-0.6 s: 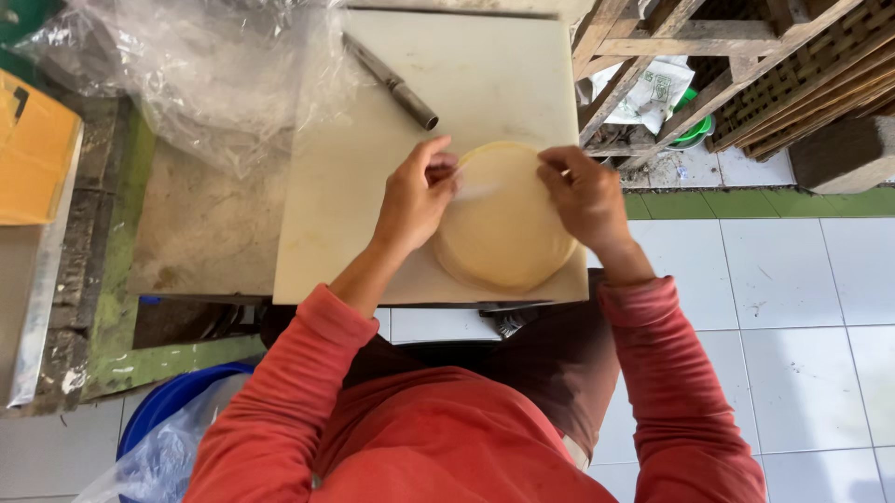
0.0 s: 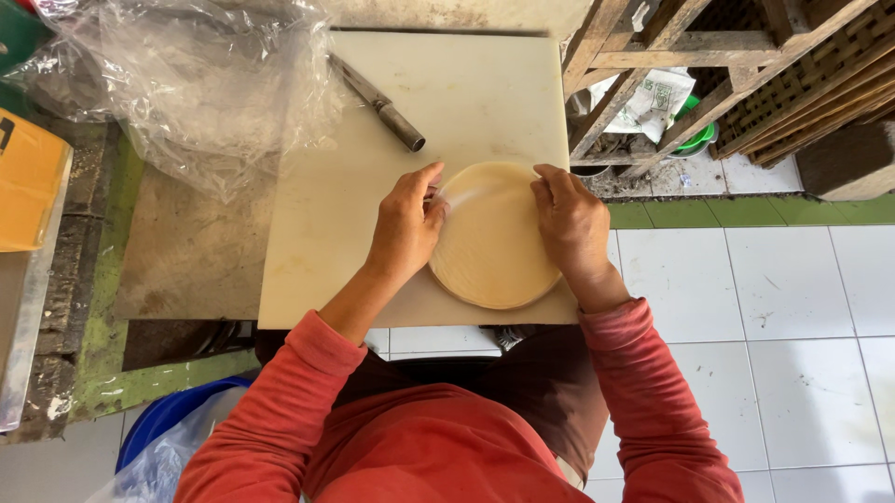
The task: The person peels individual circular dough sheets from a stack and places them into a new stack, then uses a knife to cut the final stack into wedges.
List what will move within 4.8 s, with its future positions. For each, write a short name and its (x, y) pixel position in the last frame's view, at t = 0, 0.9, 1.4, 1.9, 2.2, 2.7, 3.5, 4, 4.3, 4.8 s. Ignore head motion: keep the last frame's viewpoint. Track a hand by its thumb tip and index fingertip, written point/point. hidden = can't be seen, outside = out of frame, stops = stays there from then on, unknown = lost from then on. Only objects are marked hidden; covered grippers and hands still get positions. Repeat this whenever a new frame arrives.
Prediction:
stack of round dough sheets: (496, 235) (497, 228) (498, 229) (493, 237) (495, 237) (495, 245) (474, 239) (471, 235) (477, 227) (481, 225)
left hand: (445, 205)/(439, 164) (436, 220)/(438, 180) (438, 221)/(432, 179) (460, 261)/(448, 233) (461, 264)/(449, 233) (461, 267)/(435, 212) (413, 246)/(422, 231) (417, 205)/(406, 177) (414, 217)/(402, 172) (419, 214)/(413, 174)
right hand: (536, 181)/(542, 168) (554, 210)/(566, 174) (558, 210)/(570, 181) (513, 196)/(525, 171) (514, 197)/(525, 169) (507, 199)/(523, 182) (533, 217)/(525, 198) (511, 194)/(521, 193) (518, 214)/(541, 187) (523, 219)/(563, 172)

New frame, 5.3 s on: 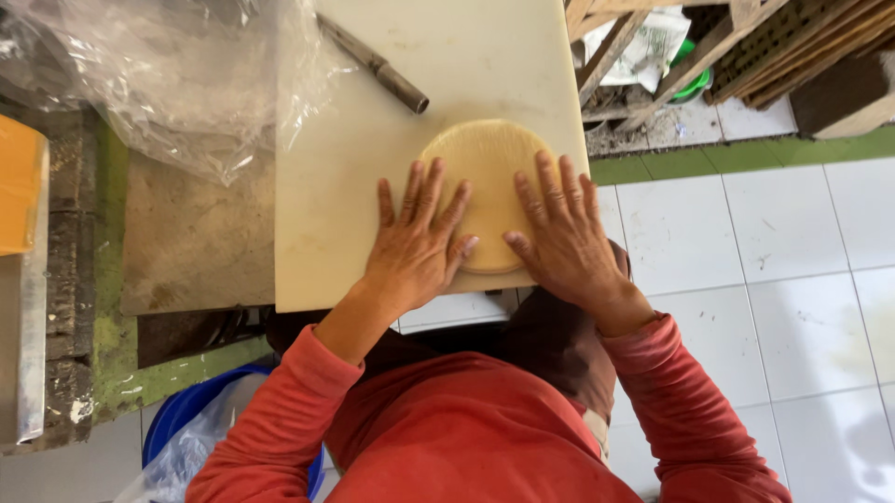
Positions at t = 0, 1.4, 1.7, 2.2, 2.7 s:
metal-handled knife: (373, 63) (373, 75) (374, 59) (374, 101) (468, 83)
left hand: (473, 242)/(463, 184) (370, 263)/(334, 221) (362, 266)/(334, 237) (289, 84)/(311, 58) (453, 71)/(453, 52)
right hand: (510, 235)/(524, 175) (392, 96)/(411, 81) (394, 79)/(399, 64) (405, 121)/(404, 149) (506, 139)/(503, 175)

